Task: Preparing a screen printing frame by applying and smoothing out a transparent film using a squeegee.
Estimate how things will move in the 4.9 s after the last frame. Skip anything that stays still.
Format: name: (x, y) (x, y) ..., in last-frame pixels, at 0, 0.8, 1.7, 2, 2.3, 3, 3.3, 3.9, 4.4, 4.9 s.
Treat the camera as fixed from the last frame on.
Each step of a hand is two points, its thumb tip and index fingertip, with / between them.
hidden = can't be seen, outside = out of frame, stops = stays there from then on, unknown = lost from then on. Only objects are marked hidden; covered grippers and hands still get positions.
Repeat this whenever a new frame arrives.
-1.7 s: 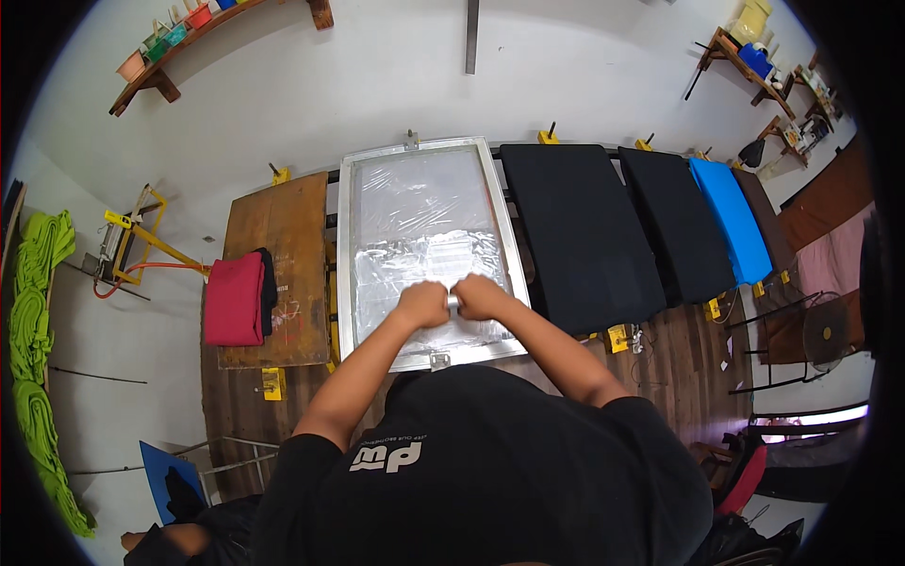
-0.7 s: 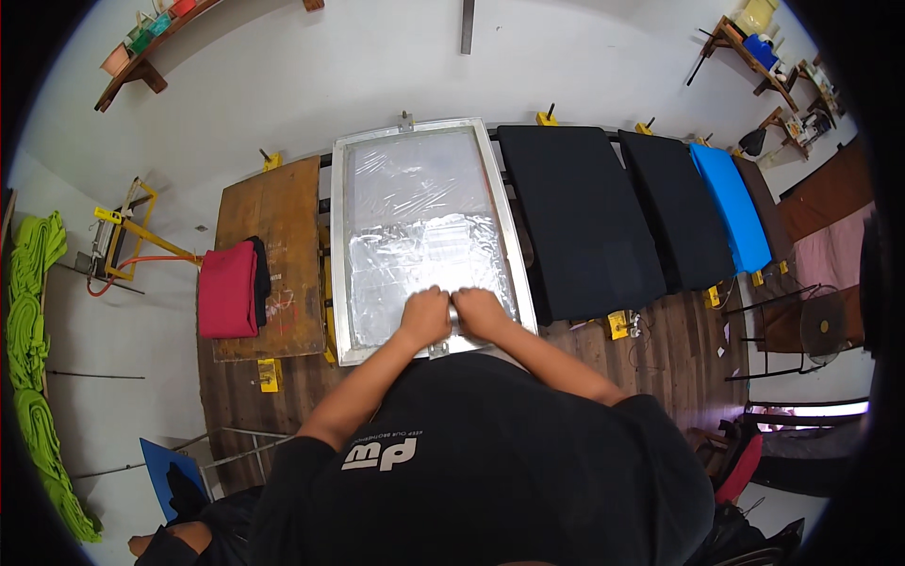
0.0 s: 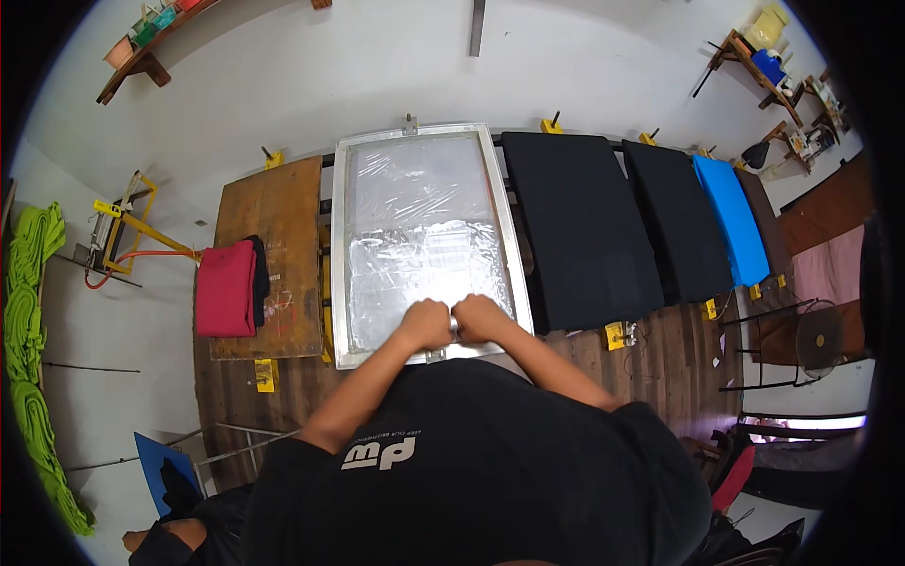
metal-handled squeegee: (454, 323) (448, 302) (446, 289) (454, 337) (446, 276) (446, 284) (452, 330) (454, 330) (453, 314) (447, 273)
left hand: (446, 332)/(438, 324) (442, 315)/(437, 308) (438, 299)/(436, 292) (446, 336)/(442, 329) (439, 287)/(434, 281) (437, 291)/(439, 282) (441, 335)/(441, 329) (443, 337)/(440, 329) (441, 316)/(441, 307) (439, 282)/(435, 277)
right hand: (463, 329)/(463, 320) (462, 311)/(460, 304) (458, 297)/(457, 292) (464, 338)/(462, 329) (460, 283)/(455, 277) (460, 290)/(456, 284) (466, 333)/(464, 327) (468, 332)/(465, 327) (461, 312)/(458, 308) (460, 282)/(457, 277)

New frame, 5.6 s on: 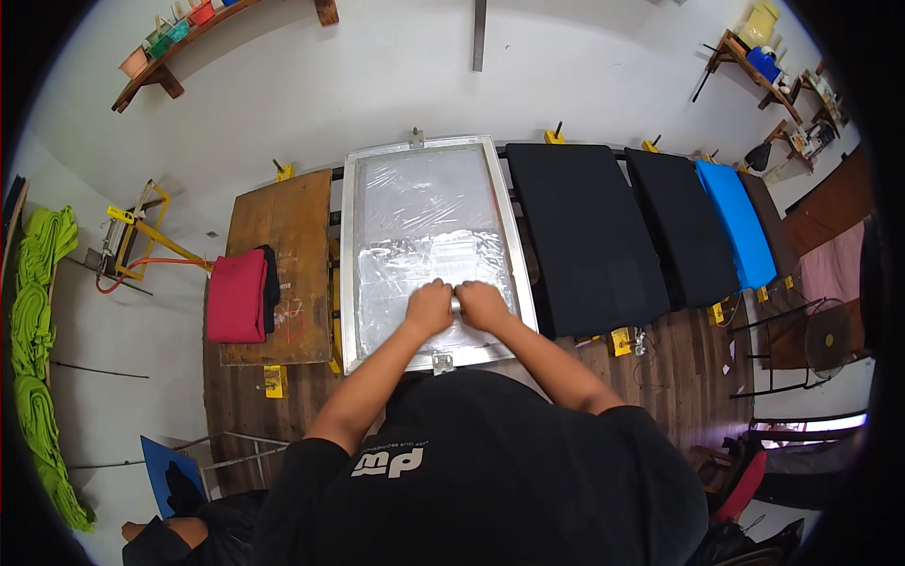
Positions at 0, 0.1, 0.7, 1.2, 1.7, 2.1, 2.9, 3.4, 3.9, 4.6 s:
metal-handled squeegee: (455, 304) (459, 330) (453, 286) (460, 320) (463, 345) (455, 288) (464, 364) (466, 354) stops
left hand: (447, 311)/(448, 303) (450, 328)/(451, 319) (442, 297)/(440, 291) (454, 335)/(444, 328) (454, 346)/(453, 338) (445, 297)/(441, 290) (460, 377)/(458, 350) (351, 328)/(337, 325) (349, 333)/(344, 340) (348, 333)/(343, 341)
right hand: (467, 307)/(463, 300) (469, 327)/(465, 318) (467, 293)/(464, 288) (473, 329)/(472, 324) (475, 346)/(470, 338) (466, 294)/(463, 289) (472, 378)/(468, 348) (684, 553)/(683, 557) outside unknown

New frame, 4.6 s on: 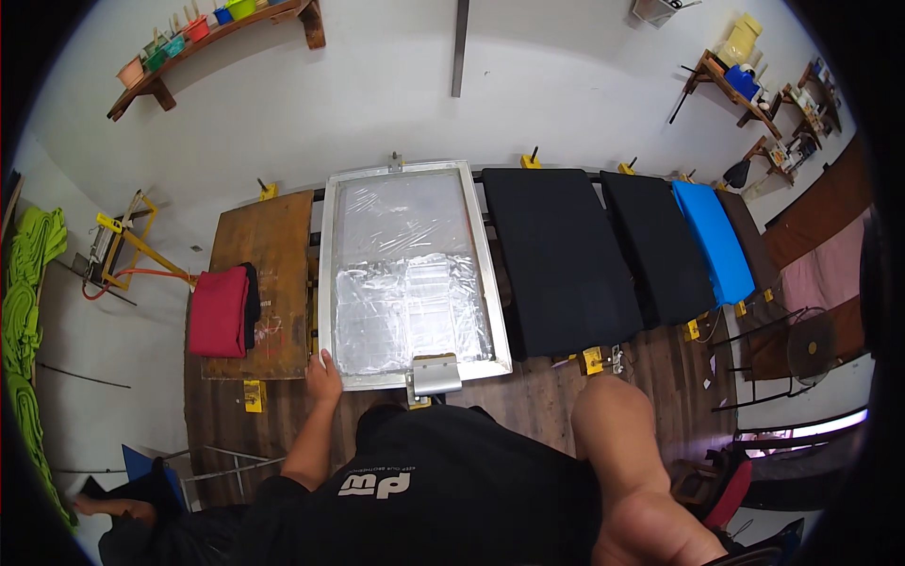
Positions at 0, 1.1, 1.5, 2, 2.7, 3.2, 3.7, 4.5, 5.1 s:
right hand: outside (632, 486)/(601, 461) (539, 347)/(511, 337) (522, 342)/(511, 335) (518, 332)/(521, 336) (515, 330)/(515, 326) (517, 328)/(518, 326) (515, 325)/(511, 320) (513, 332)/(513, 338)

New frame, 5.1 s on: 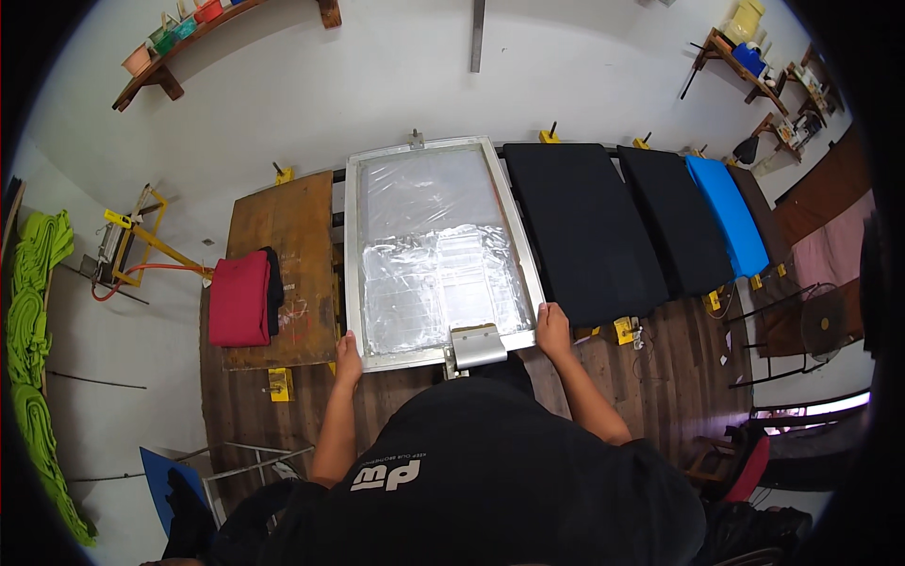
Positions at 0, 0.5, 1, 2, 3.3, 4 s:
metal-handled squeegee: (478, 347) (478, 347) (478, 347) (468, 315) (467, 325) (467, 309)
left hand: (347, 332)/(356, 336) (349, 335)/(354, 341) (352, 334)/(348, 333) (466, 326)/(457, 315) (461, 330)/(456, 320) (460, 319)/(456, 315)
right hand: (544, 304)/(543, 310) (539, 308)/(543, 313) (540, 311)/(544, 309) (474, 322)/(476, 311) (475, 329)/(474, 320) (479, 316)/(478, 311)

